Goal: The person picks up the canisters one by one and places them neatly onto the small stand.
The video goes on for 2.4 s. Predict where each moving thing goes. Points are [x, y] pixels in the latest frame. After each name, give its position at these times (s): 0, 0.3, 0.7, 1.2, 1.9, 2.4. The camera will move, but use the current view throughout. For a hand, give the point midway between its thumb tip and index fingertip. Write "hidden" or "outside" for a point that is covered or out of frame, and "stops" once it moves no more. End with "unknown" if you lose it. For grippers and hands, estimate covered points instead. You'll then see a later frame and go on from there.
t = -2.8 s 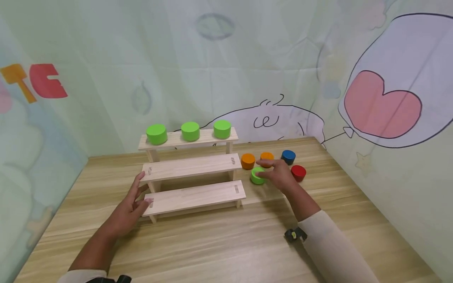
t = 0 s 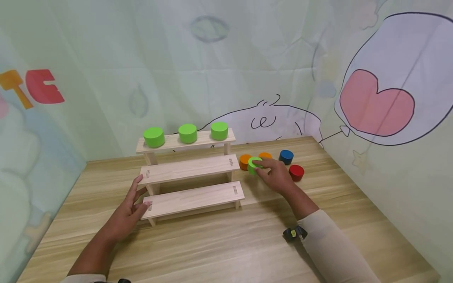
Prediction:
green round canister: [256, 166] [256, 163] [257, 158] [257, 146] [240, 126] [214, 116]
right hand: [245, 164] [245, 161] [247, 156] [248, 144] [231, 127] [206, 118]

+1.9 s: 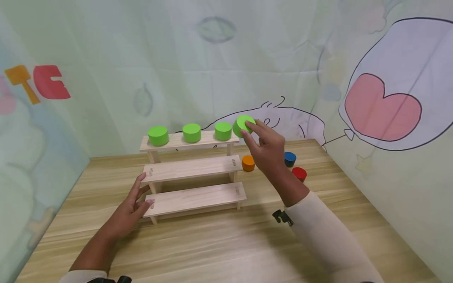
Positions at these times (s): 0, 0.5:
green round canister: [244, 127] [219, 116]
right hand: [235, 128] [211, 118]

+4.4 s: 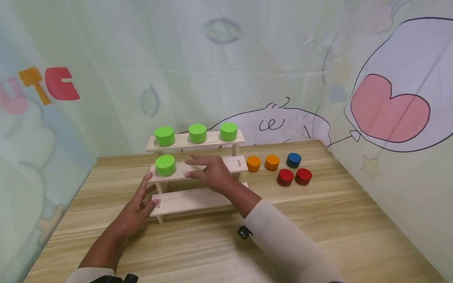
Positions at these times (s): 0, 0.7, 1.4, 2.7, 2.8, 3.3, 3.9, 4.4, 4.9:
right hand: [178, 168] [211, 171] [242, 167] [274, 171] [274, 172] [274, 176] [274, 177] [273, 177] [273, 173]

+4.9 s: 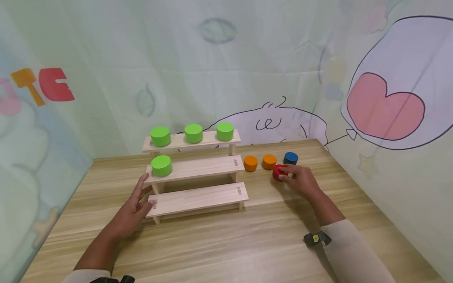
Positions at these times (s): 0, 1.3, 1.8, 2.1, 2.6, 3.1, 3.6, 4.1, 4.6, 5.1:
red round canister: [280, 172] [269, 158] [246, 155] [231, 153] [217, 145] [205, 147] [198, 155] [196, 161] stops
right hand: [270, 172] [260, 157] [237, 155] [223, 153] [209, 145] [196, 147] [190, 154] [187, 161] stops

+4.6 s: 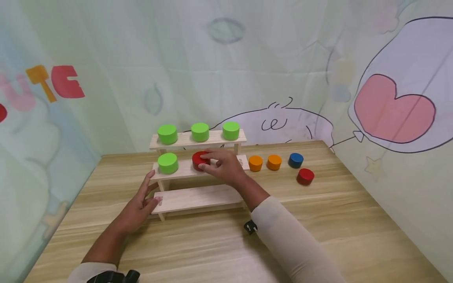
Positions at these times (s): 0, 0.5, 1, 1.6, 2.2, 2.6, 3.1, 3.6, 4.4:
right hand: [193, 161] [192, 161] [194, 159] [201, 162] [236, 162] [256, 163] [273, 165] [285, 164] [293, 171]

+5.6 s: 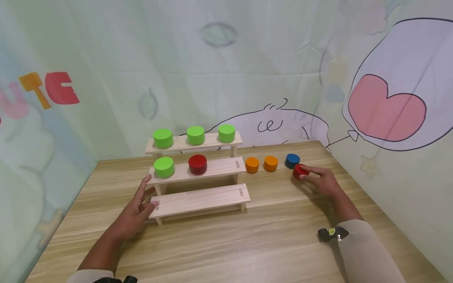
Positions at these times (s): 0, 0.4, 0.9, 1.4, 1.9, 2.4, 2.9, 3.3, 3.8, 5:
red round canister: [301, 171] [302, 164] [302, 157] [304, 151] [296, 148] [280, 141] [262, 136] [247, 142] [233, 154] [231, 160]
right hand: [291, 170] [293, 163] [291, 158] [293, 152] [287, 149] [273, 143] [254, 138] [239, 143] [224, 152] [221, 159]

